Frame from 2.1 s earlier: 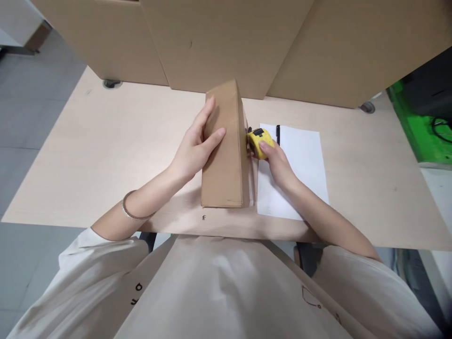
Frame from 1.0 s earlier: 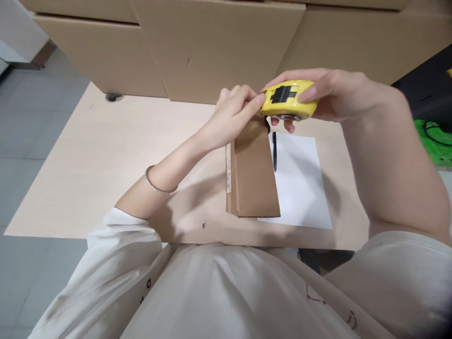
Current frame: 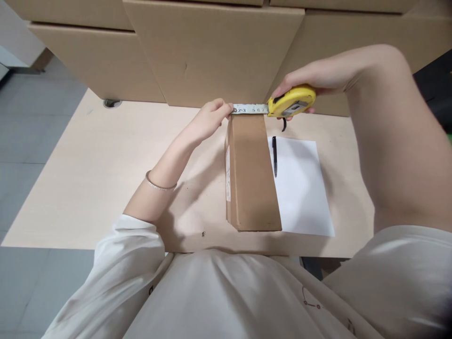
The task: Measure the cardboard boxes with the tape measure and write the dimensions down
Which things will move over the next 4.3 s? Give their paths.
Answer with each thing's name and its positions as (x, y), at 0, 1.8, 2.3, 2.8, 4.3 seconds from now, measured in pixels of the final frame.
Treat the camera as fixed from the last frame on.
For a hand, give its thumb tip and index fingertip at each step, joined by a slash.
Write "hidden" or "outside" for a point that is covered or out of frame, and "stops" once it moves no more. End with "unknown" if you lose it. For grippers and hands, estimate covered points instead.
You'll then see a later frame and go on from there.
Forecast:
small brown cardboard box: (252, 173) hidden (234, 186) hidden (234, 184)
yellow tape measure: (292, 102) (280, 138) (247, 140) (243, 140) (278, 142)
right hand: (265, 97)/(269, 113) (262, 127)/(264, 136) (222, 137)/(231, 143) (222, 138)/(232, 144) (256, 141)/(264, 148)

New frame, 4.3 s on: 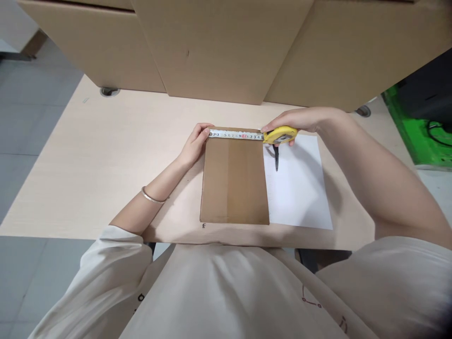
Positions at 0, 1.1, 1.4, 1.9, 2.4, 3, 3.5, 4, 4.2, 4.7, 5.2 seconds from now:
small brown cardboard box: (234, 177) (221, 155) (225, 160) (229, 168) (230, 168) stops
yellow tape measure: (280, 136) (290, 141) (302, 186) (277, 157) (259, 141) (259, 142) (288, 145) (304, 147) (299, 147) stops
left hand: (211, 127)/(213, 129) (175, 171)/(178, 157) (193, 154)/(179, 132) (176, 130)/(194, 130) (184, 132)/(195, 133) (189, 134)/(194, 137) (191, 135)/(195, 139) (190, 135)/(195, 139) (191, 135)/(194, 138) (188, 134)/(195, 137) (181, 166)/(194, 138)
right hand: (258, 134)/(265, 141) (275, 128)/(272, 141) (283, 168)/(281, 183) (253, 153)/(268, 163) (233, 139)/(246, 146) (237, 139)/(250, 144) (270, 139)/(279, 151) (288, 143)/(294, 154) (281, 143)/(290, 155) unknown

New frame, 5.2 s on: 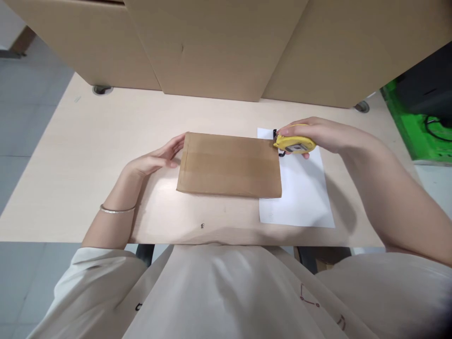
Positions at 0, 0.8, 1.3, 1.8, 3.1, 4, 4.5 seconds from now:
small brown cardboard box: (230, 166) (222, 156) (227, 163) stops
yellow tape measure: (295, 143) (264, 109) (228, 139) (233, 142) stops
black pen: (275, 136) (275, 136) (275, 136) (276, 150) (314, 165) stops
left hand: (178, 166)/(191, 137) (199, 196)/(168, 142) (224, 207)/(201, 175) (243, 234)/(252, 226) (263, 243)/(271, 219) (263, 238)/(269, 220) (263, 239)/(269, 220)
right hand: (275, 136)/(282, 149) (241, 105)/(251, 117) (217, 143)/(218, 123) (271, 152)/(286, 163) (270, 169)/(285, 168) stops

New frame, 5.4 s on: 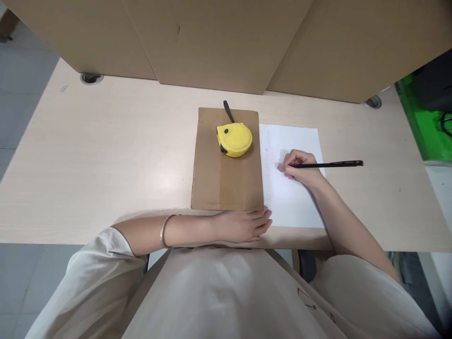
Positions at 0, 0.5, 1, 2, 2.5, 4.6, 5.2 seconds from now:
small brown cardboard box: (227, 159) (227, 159) (227, 159) (227, 159) (227, 159) (220, 156) (245, 156)
yellow tape measure: (234, 139) (234, 139) (234, 139) (234, 139) (234, 139) (266, 145) (297, 104)
black pen: (323, 165) (316, 168) (318, 166) (291, 151) (293, 152) hidden (267, 157)
right hand: (272, 167)/(288, 168) (268, 170)/(284, 171) (273, 170)/(287, 170) (282, 155)/(298, 174) (284, 158)/(294, 173) (257, 148)/(264, 140) (311, 88)/(272, 98)

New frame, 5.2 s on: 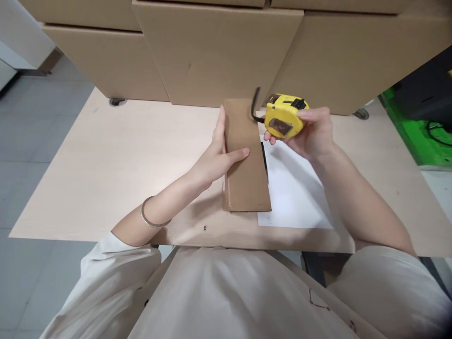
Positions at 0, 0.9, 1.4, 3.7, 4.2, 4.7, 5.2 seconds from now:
small brown cardboard box: (245, 160) (244, 163) (244, 163) hidden (232, 179) stops
yellow tape measure: (285, 117) (293, 94) (299, 97) (244, 135) (255, 135) (266, 134) (277, 137)
left hand: (246, 148)/(232, 102) (261, 78)/(248, 99) (227, 89)/(217, 109) unknown
right hand: (292, 105)/(265, 113) (271, 53)/(272, 76) (271, 85)/(277, 99) (221, 133)/(232, 133) unknown

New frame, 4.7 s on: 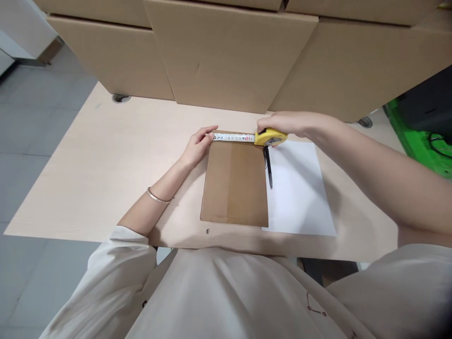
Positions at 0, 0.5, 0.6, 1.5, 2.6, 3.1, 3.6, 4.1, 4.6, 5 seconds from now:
small brown cardboard box: (235, 180) (235, 179) (235, 180) (230, 161) (230, 175) stops
yellow tape measure: (270, 137) (281, 141) (281, 141) (291, 138) (270, 154) (280, 152) (290, 151) (292, 153) (292, 153) (271, 147)
right hand: (252, 134)/(264, 137) (261, 138)/(268, 143) (260, 138)/(267, 142) (279, 125)/(276, 134) (246, 148)/(264, 157) unknown

